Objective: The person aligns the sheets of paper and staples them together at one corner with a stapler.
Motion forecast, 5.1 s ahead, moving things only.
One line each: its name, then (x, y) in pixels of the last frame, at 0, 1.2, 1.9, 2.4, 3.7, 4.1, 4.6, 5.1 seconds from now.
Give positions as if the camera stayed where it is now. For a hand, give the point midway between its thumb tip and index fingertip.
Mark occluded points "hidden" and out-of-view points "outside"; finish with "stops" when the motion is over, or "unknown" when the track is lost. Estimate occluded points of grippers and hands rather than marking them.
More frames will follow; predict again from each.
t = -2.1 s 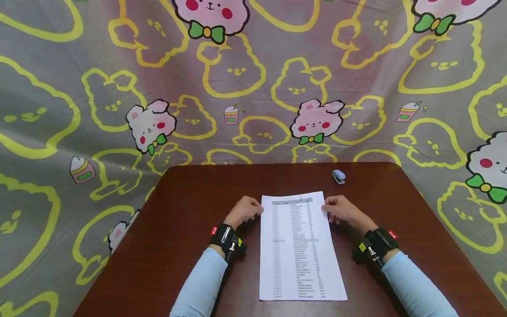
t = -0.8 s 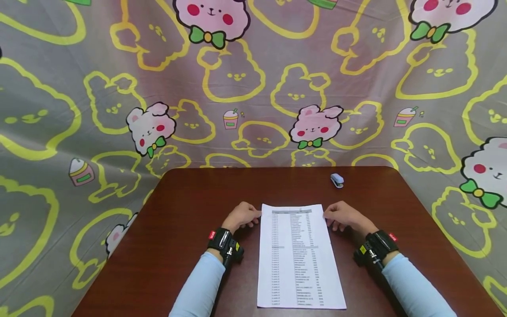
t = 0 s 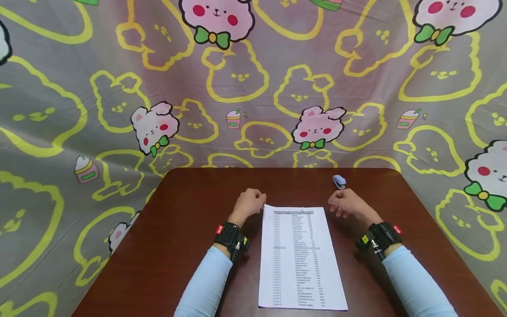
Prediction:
small light blue stapler: (339, 181) (339, 181) (338, 181) (337, 183) (333, 189) (328, 194) (319, 199) (317, 199)
right hand: (316, 200) (334, 181) (329, 179) (327, 179) (319, 183) (314, 188) (305, 191) (301, 195)

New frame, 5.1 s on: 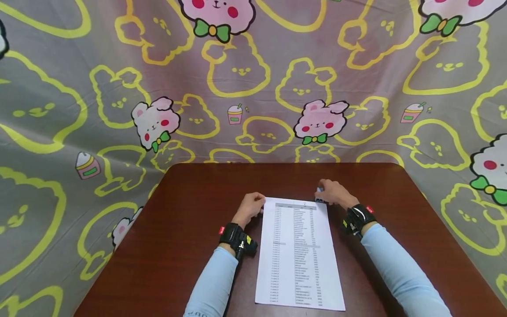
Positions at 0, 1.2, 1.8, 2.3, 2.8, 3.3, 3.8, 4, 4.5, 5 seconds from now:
left hand: (254, 198) (252, 199) (252, 200) (255, 188) (280, 183) (288, 182) (297, 184) (298, 187) (299, 191) (301, 192)

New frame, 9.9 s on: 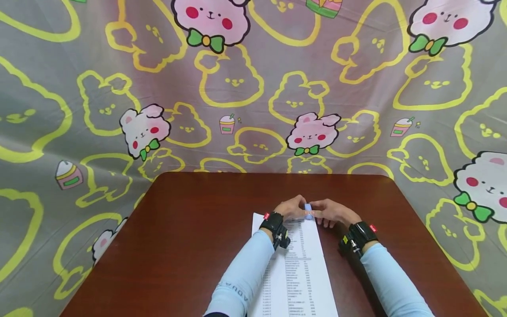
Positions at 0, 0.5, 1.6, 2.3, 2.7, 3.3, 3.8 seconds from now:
right hand: (296, 206) (297, 207) (295, 207) (299, 204) (296, 202) (298, 205) (306, 203)

